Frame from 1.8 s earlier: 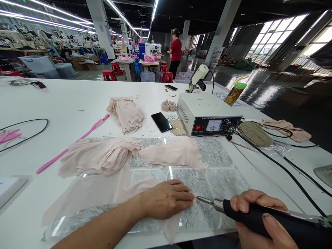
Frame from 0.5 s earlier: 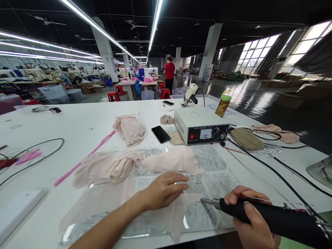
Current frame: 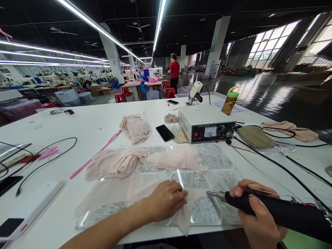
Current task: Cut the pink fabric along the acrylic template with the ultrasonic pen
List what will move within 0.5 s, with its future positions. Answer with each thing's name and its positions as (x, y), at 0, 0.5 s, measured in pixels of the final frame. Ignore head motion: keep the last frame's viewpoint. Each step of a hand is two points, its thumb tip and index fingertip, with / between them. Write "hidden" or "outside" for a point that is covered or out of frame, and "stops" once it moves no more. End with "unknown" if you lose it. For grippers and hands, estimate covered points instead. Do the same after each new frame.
black ultrasonic pen with metal tip: (267, 210) (273, 223)
sheer pink fabric piece: (174, 201) (171, 193)
left hand: (187, 203)/(188, 198) (181, 208)/(189, 204)
right hand: (258, 195)/(251, 190) (257, 208)/(260, 201)

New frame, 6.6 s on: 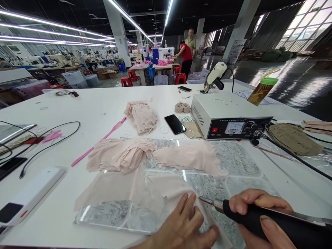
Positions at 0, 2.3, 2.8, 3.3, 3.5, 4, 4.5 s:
black ultrasonic pen with metal tip: (265, 219) outside outside outside outside outside outside
sheer pink fabric piece: (179, 196) (193, 209) (185, 203) (180, 201) (181, 205) (184, 202) (184, 203)
left hand: (216, 248)/(219, 224) (211, 211)/(216, 206) (201, 208)/(200, 199) (195, 202)/(196, 196) (201, 205)/(206, 202) (203, 199)/(205, 202) (204, 199)/(204, 202)
right hand: (260, 209)/(259, 210) outside unknown

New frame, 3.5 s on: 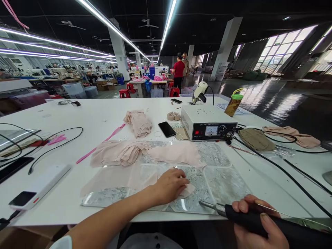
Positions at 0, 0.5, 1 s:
black ultrasonic pen with metal tip: (261, 223) (250, 210) (245, 205)
right hand: (260, 212)/(260, 206) (251, 205)/(247, 196) (246, 201)/(244, 193)

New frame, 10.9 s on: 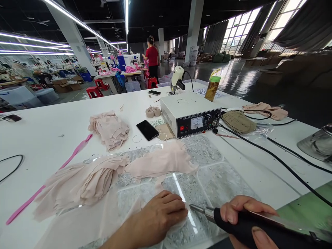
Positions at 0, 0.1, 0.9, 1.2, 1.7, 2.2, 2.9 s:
black ultrasonic pen with metal tip: (252, 228) (253, 228) (250, 227) (247, 226) (246, 226) (248, 228) (266, 239)
right hand: (256, 224)/(251, 214) (255, 221)/(250, 212) (260, 223)/(253, 212) (252, 219)/(245, 210) (241, 214)/(242, 213) (251, 216)/(246, 210) (257, 224)/(254, 218)

